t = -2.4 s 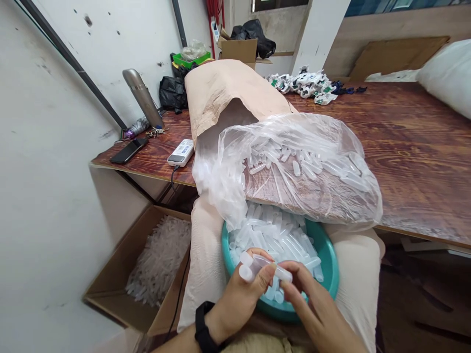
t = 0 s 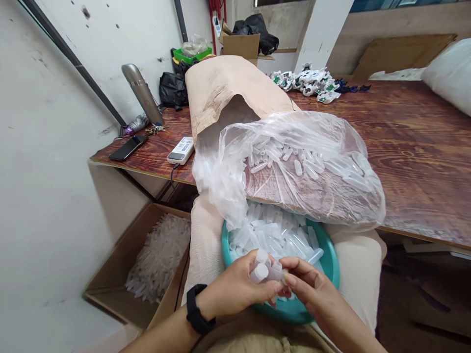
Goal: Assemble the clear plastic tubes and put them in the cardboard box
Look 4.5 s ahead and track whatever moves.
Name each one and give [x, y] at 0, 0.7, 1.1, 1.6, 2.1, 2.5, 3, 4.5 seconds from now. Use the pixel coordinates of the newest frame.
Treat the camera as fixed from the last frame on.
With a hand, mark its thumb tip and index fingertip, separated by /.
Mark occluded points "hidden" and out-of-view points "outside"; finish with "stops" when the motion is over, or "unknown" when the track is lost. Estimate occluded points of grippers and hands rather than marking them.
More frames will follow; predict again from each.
bunch of clear plastic tubes: [264, 269] [250, 246] [250, 249] [268, 277] [275, 290] [281, 285] [284, 284] [285, 276]
left hand: [287, 285]/[277, 272] [269, 248]/[259, 239] [266, 247]/[258, 232] [267, 282]/[274, 263] [269, 283]/[278, 276] [276, 281]/[283, 271] [276, 284]/[287, 270] [282, 286]/[278, 278]
right hand: [287, 269]/[277, 266] [284, 266]/[279, 257] [283, 270]/[279, 260] [296, 278]/[287, 269] [298, 283]/[292, 275] [301, 287]/[295, 275] [303, 286]/[300, 280] [305, 279]/[294, 282]

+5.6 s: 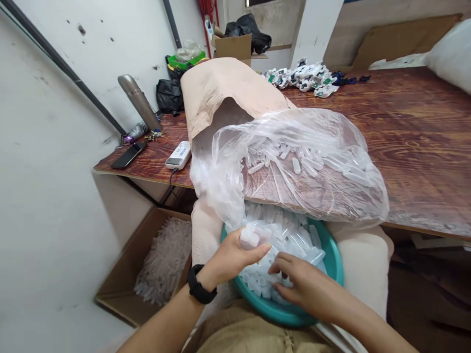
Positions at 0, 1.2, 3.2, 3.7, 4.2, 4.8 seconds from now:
bunch of clear plastic tubes: [252, 237] [247, 253] hidden hidden hidden hidden
bunch of clear plastic tubes: hidden hidden hidden hidden [269, 273] [280, 281]
left hand: [271, 245]/[265, 244] [270, 255]/[258, 244] [275, 283]/[276, 272] [274, 274]/[273, 262] [279, 287]/[275, 267] [280, 292]/[280, 279]
right hand: [278, 280]/[270, 277] [285, 268]/[284, 260] [283, 292]/[267, 283] unknown

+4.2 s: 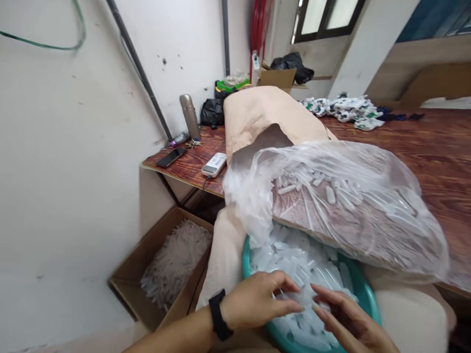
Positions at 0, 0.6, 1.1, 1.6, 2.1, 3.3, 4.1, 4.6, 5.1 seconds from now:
bunch of clear plastic tubes: [296, 298] [308, 311] [307, 318] [295, 271] [295, 280] [300, 301] [297, 315] [282, 257] [286, 272]
left hand: [308, 317]/[302, 295] [307, 322]/[309, 309] [307, 329]/[308, 314] [284, 276]/[292, 279] [298, 287]/[296, 278] [303, 312]/[302, 300] [304, 330]/[302, 318] [279, 266]/[285, 260] [291, 277]/[303, 269]

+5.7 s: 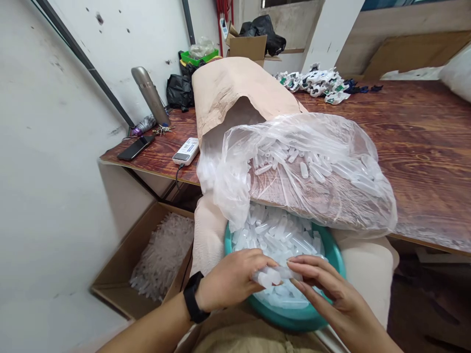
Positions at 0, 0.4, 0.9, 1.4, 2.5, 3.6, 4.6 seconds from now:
bunch of clear plastic tubes: [270, 276] [275, 285] [276, 284] [276, 291] [281, 300] [284, 260] [251, 245]
left hand: [274, 283]/[280, 271] [265, 282]/[282, 274] [266, 284]/[282, 277] [267, 290]/[284, 283] [274, 301]/[287, 292] [279, 263]/[280, 256] [270, 247]/[260, 240]
right hand: [298, 280]/[288, 268] [296, 279]/[289, 266] [294, 289]/[282, 275] [300, 296]/[287, 268] [301, 300]/[302, 307] [296, 281]/[291, 284] [288, 266]/[284, 269]

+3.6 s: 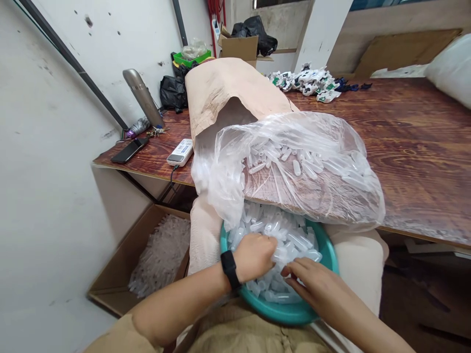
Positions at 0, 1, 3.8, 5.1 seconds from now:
bunch of clear plastic tubes: [278, 256] [245, 242] [254, 252] [261, 233]
left hand: [273, 259]/[274, 252] [263, 243]/[254, 237] [276, 253]/[259, 243] [252, 242]/[255, 246]
right hand: [290, 276]/[285, 279] [282, 261]/[278, 265] [280, 263]/[271, 257] [277, 275]/[263, 270]

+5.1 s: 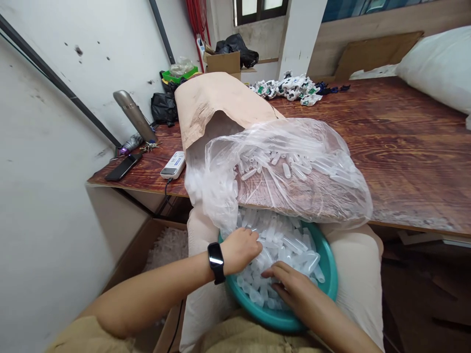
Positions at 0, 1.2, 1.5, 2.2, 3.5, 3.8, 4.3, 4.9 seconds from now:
bunch of clear plastic tubes: [258, 240] [266, 293] [263, 301] hidden hidden hidden hidden hidden
clear plastic tube: hidden hidden hidden hidden [260, 265] [263, 279] [264, 280] [269, 281]
left hand: [249, 250]/[253, 254] [270, 289]/[272, 280] [265, 291]/[267, 284] [167, 252]/[164, 237] [259, 271]/[266, 258] [266, 287]/[266, 267] [267, 288]/[264, 275] [269, 288]/[267, 275]
right hand: [277, 282]/[262, 278] [283, 289]/[285, 295] [274, 298]/[279, 305] [277, 281]/[272, 286] [275, 273]/[265, 267] [277, 284]/[262, 261] [279, 286]/[274, 272] [280, 280]/[276, 284]

